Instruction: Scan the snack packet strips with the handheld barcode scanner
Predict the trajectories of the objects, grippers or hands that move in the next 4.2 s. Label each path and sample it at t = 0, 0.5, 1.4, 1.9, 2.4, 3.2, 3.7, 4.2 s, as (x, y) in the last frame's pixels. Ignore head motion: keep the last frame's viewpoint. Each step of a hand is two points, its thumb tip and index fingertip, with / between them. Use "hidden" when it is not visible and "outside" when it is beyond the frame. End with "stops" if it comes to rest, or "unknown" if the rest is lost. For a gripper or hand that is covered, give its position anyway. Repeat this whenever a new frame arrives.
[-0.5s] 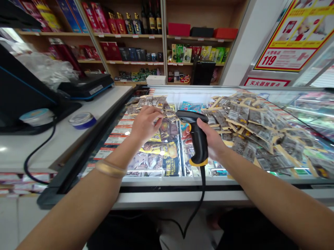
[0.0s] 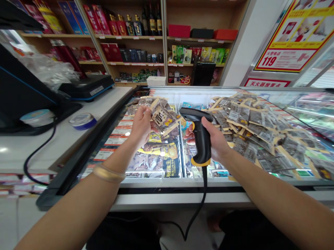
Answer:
black and yellow barcode scanner: (201, 135) (200, 136) (199, 140) (206, 135) outside (318, 121) (206, 134) (207, 135)
clear snack packet with tan edges: (163, 117) (166, 122) (164, 129) (164, 129) (246, 101) hidden hidden hidden
left hand: (153, 105)/(151, 108) (162, 121)/(163, 115) (171, 134)/(175, 128) (171, 122)/(172, 121) (257, 88)/(246, 95) (211, 102)/(209, 96) (174, 124)/(175, 116) (170, 122)/(173, 123)
right hand: (202, 116)/(192, 131) (201, 116)/(191, 131) (198, 120)/(189, 137) (211, 113)/(196, 132) outside/(333, 113) outside/(298, 115) (204, 113)/(196, 129) (207, 116)/(197, 131)

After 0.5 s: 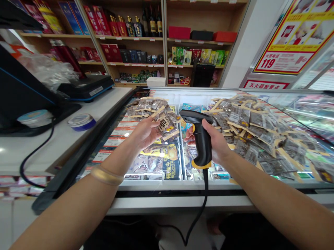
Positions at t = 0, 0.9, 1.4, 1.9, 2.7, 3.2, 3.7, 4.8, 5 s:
black and yellow barcode scanner: (201, 138) (200, 142) (207, 137) outside (320, 124) (207, 136) stops
clear snack packet with tan edges: (166, 123) (164, 130) (164, 130) (247, 102) hidden hidden hidden hidden hidden
left hand: (162, 123)/(163, 116) (171, 135)/(175, 129) (172, 123)/(173, 123) (258, 90)/(247, 97) (212, 103)/(209, 98) (174, 125)/(175, 117) (170, 123)/(173, 124) (178, 128)/(178, 119) (178, 128)/(179, 119)
right hand: (202, 118)/(192, 133) (199, 122)/(190, 139) (213, 115)/(197, 133) outside outside/(300, 118) (205, 115)/(196, 131) (208, 117)/(198, 133) (211, 117)/(199, 132) (211, 118)/(200, 132)

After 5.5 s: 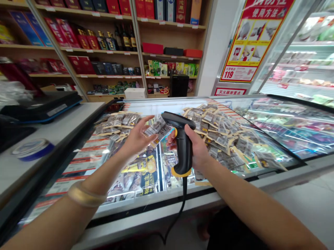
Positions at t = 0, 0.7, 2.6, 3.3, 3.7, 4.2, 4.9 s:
black and yellow barcode scanner: (183, 142) (271, 147) (149, 133) (157, 148) (159, 149) (156, 153) (154, 158)
clear snack packet with tan edges: (158, 129) (244, 135) hidden hidden hidden hidden hidden
pile of clear snack packets: (118, 125) (118, 125) (125, 129) (118, 140) (116, 141) stops
clear snack packet with tan edges: hidden hidden hidden hidden (116, 140) (116, 138) (115, 131)
left hand: (160, 134)/(155, 117) (235, 141)/(244, 130) (135, 119)/(132, 119) (129, 137)/(127, 131) (123, 148)/(110, 132) (115, 143)/(113, 138) (114, 130)/(106, 128)
right hand: (187, 123)/(174, 137) (280, 132)/(262, 142) (146, 116)/(143, 131) (153, 129)/(150, 144) (154, 131)/(151, 145) (151, 135)/(149, 149) (148, 140)/(147, 155)

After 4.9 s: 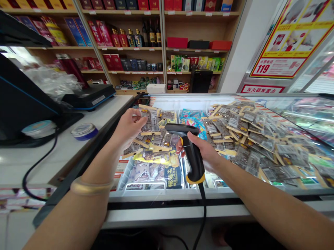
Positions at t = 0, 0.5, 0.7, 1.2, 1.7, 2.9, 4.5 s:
black and yellow barcode scanner: (192, 151) (192, 150) (206, 142) (317, 131) (312, 132) (207, 148) outside
clear snack packet with tan edges: (149, 121) (152, 121) (166, 119) (250, 112) hidden hidden hidden
left hand: (148, 119)/(141, 117) (150, 120)/(144, 118) (165, 115)/(158, 114) (239, 106)/(233, 101) (217, 109)/(215, 103) unknown
right hand: (188, 132)/(181, 147) (188, 131)/(180, 147) (209, 120)/(195, 138) (333, 110)/(298, 125) (329, 109)/(293, 124) (205, 129)/(196, 145) outside/(317, 130)

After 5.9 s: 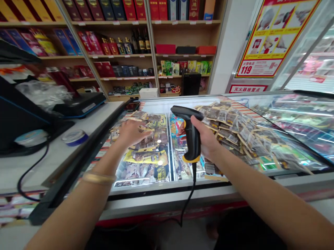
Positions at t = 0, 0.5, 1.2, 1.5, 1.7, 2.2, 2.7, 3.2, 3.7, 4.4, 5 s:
black and yellow barcode scanner: (192, 133) (182, 141) (182, 142) (182, 142) (182, 141) (182, 142) (180, 144) (211, 129) (283, 131) (239, 124) (181, 140)
clear snack packet with tan edges: hidden (150, 138) (153, 132) (154, 123) (154, 124) (156, 130) (157, 132) (169, 113) (233, 118) hidden hidden
left hand: (152, 132)/(146, 127) (155, 148)/(149, 130) (151, 129)/(145, 128) (150, 125)/(142, 127) (150, 126)/(141, 127) (154, 138)/(154, 129) (155, 139)/(157, 132) (171, 123)/(169, 115) (226, 120)/(228, 111) (155, 119)/(151, 117) (150, 142)/(143, 141)
right hand: (192, 114)/(184, 128) (180, 124)/(175, 137) (180, 126)/(174, 139) (181, 126)/(175, 138) (182, 126)/(175, 137) (182, 127)/(174, 139) (179, 128)/(174, 142) (216, 111)/(200, 125) (298, 114)/(272, 124) (249, 106)/(229, 120) (180, 124)/(174, 137)

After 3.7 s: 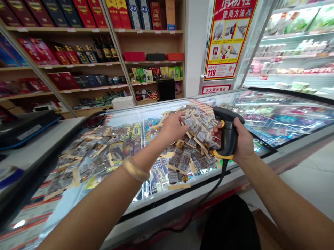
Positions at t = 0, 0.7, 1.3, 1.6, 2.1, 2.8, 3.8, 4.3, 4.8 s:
black and yellow barcode scanner: (228, 131) (187, 133) (136, 158) (133, 165) (133, 167) (167, 139) (230, 131) (151, 145) (129, 166)
clear snack packet with tan edges: hidden hidden (106, 164) (114, 157) (114, 154) (133, 133) (175, 121) hidden hidden
left hand: (186, 127)/(187, 117) (114, 136)/(111, 134) (111, 164)/(103, 163) (118, 156)/(110, 158) (119, 155)/(113, 157) (137, 132)/(135, 127) (163, 123)/(165, 118) (82, 158)/(64, 159) (88, 165)/(77, 161)
right hand: (235, 115)/(220, 126) (190, 116)/(180, 129) (131, 141)/(131, 155) (127, 147)/(128, 162) (125, 150)/(129, 164) (168, 119)/(160, 135) (236, 115)/(222, 127) (147, 127)/(144, 141) (121, 150)/(127, 163)

